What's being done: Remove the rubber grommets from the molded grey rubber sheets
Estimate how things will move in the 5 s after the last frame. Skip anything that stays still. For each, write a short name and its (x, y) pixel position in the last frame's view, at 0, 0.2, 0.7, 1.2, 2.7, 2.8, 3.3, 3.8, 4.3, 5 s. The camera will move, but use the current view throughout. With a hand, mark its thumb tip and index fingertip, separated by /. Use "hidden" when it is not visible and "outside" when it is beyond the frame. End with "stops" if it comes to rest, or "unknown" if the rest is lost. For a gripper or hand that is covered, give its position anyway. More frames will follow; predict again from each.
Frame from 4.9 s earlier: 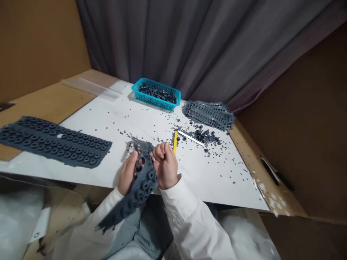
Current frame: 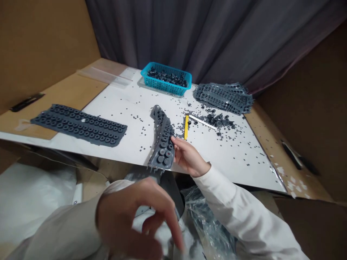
grey molded rubber sheet: (162, 141) (162, 141) (160, 142) (157, 135) (157, 139) (156, 138) (152, 138) (153, 143) (157, 140) (157, 141)
left hand: (165, 221)/(162, 212) (155, 159)/(165, 176) (160, 160)/(163, 167) (144, 141)/(143, 146) (146, 142)/(149, 150) (142, 141)/(145, 153) (149, 146)/(146, 157) (155, 159)/(153, 165) (146, 147)/(145, 155) (151, 149)/(151, 155)
right hand: (170, 138)/(171, 143) (169, 143)/(168, 148) (159, 175)/(171, 177) (184, 148)/(180, 164) (183, 151)/(176, 165) (190, 149)/(180, 162) (183, 147)/(173, 152) (155, 157)/(163, 161) (173, 146)/(173, 160) (162, 151)/(159, 160)

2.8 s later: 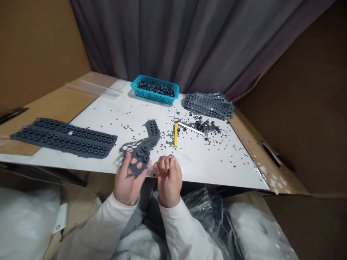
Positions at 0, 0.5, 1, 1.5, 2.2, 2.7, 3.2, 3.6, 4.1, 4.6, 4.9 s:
grey molded rubber sheet: (145, 147) (141, 147) (142, 152) (146, 149) (147, 149) (144, 145) (145, 152) (147, 153) (150, 151) (153, 149) (153, 149)
handful of dark rubber grommets: hidden (167, 160) hidden hidden hidden hidden (164, 158) (165, 158) (161, 166) hidden hidden
left hand: (131, 150)/(134, 162) (138, 155)/(135, 166) (145, 167)/(143, 174) (135, 156)/(134, 164) (141, 158)/(141, 164) (131, 149)/(128, 160) (130, 160)/(131, 163) (136, 159)/(134, 166) (140, 164)/(142, 168) (156, 161)/(153, 168) (152, 155)/(148, 165)
right hand: (177, 156)/(169, 168) (171, 154)/(162, 159) (144, 166)/(153, 169) (162, 153)/(162, 167) (151, 159)/(149, 168) (167, 151)/(166, 163) (169, 153)/(165, 157) (169, 156)/(167, 154) (148, 163)/(153, 166) (150, 169)/(156, 171) (148, 166)/(154, 175)

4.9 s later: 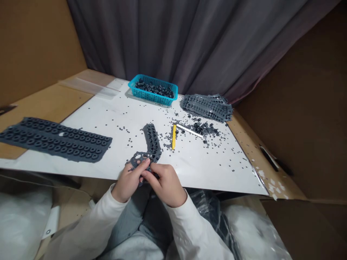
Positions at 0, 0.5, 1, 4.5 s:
grey molded rubber sheet: (149, 153) (146, 153) (143, 153) (131, 167)
left hand: (149, 160)/(144, 171) (134, 151)/(134, 159) (142, 156)/(140, 166) (109, 157)/(111, 156)
right hand: (144, 172)/(150, 181) (170, 158)/(163, 173) (143, 172)/(149, 182) (177, 115)/(176, 115)

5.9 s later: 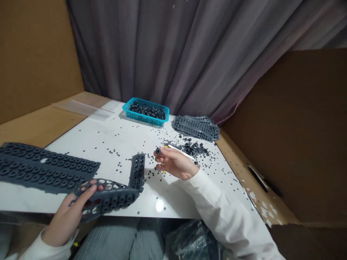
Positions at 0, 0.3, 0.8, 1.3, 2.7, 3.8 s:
grey molded rubber sheet: (118, 196) (117, 195) (117, 195) (117, 195) (116, 194) (146, 181)
small dark rubber grommet: (158, 151) (156, 159) (151, 165) (156, 167) (151, 185) (151, 166)
left hand: (100, 186)/(95, 184) (95, 183)/(95, 181) (97, 181)/(94, 181) (96, 181)/(95, 180) (98, 184)/(86, 185) (149, 168)/(147, 171)
right hand: (159, 149)/(159, 152) (158, 159)/(158, 159) (157, 163)/(155, 164) (158, 165)/(155, 165) (155, 184)/(155, 180) (152, 170)/(158, 157)

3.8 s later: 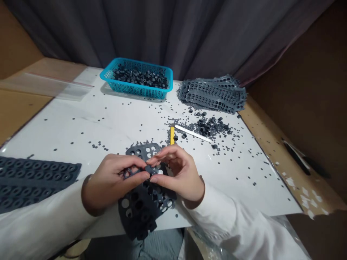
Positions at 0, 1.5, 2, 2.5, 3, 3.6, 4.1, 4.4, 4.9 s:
grey molded rubber sheet: (145, 191) (157, 146) (146, 152) (149, 143) (136, 194) (133, 216) (128, 248) (134, 225) (133, 228)
left hand: (147, 172)/(146, 174) (139, 193)/(155, 165) (140, 145)/(138, 125) (136, 142)/(132, 135) (128, 240)/(127, 251) (104, 235)/(120, 234) outside (109, 238)/(109, 247) (121, 249)/(122, 247)
right hand: (151, 181)/(159, 158) (181, 112)/(190, 112) (158, 142)/(168, 145) (133, 176)/(141, 171) outside/(141, 257) (160, 219)/(153, 218) outside (127, 233)/(140, 250) unknown

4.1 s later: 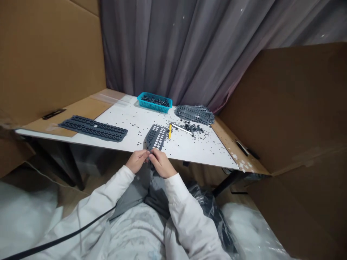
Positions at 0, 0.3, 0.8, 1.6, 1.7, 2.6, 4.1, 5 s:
left hand: (150, 152)/(147, 161) (149, 137)/(145, 147) (151, 144)/(149, 149) (142, 137)/(146, 138) (142, 138)/(144, 139) (145, 138)/(139, 143) (150, 147)/(149, 148) (137, 128)/(138, 135)
right hand: (150, 154)/(152, 159) (154, 138)/(157, 146) unknown

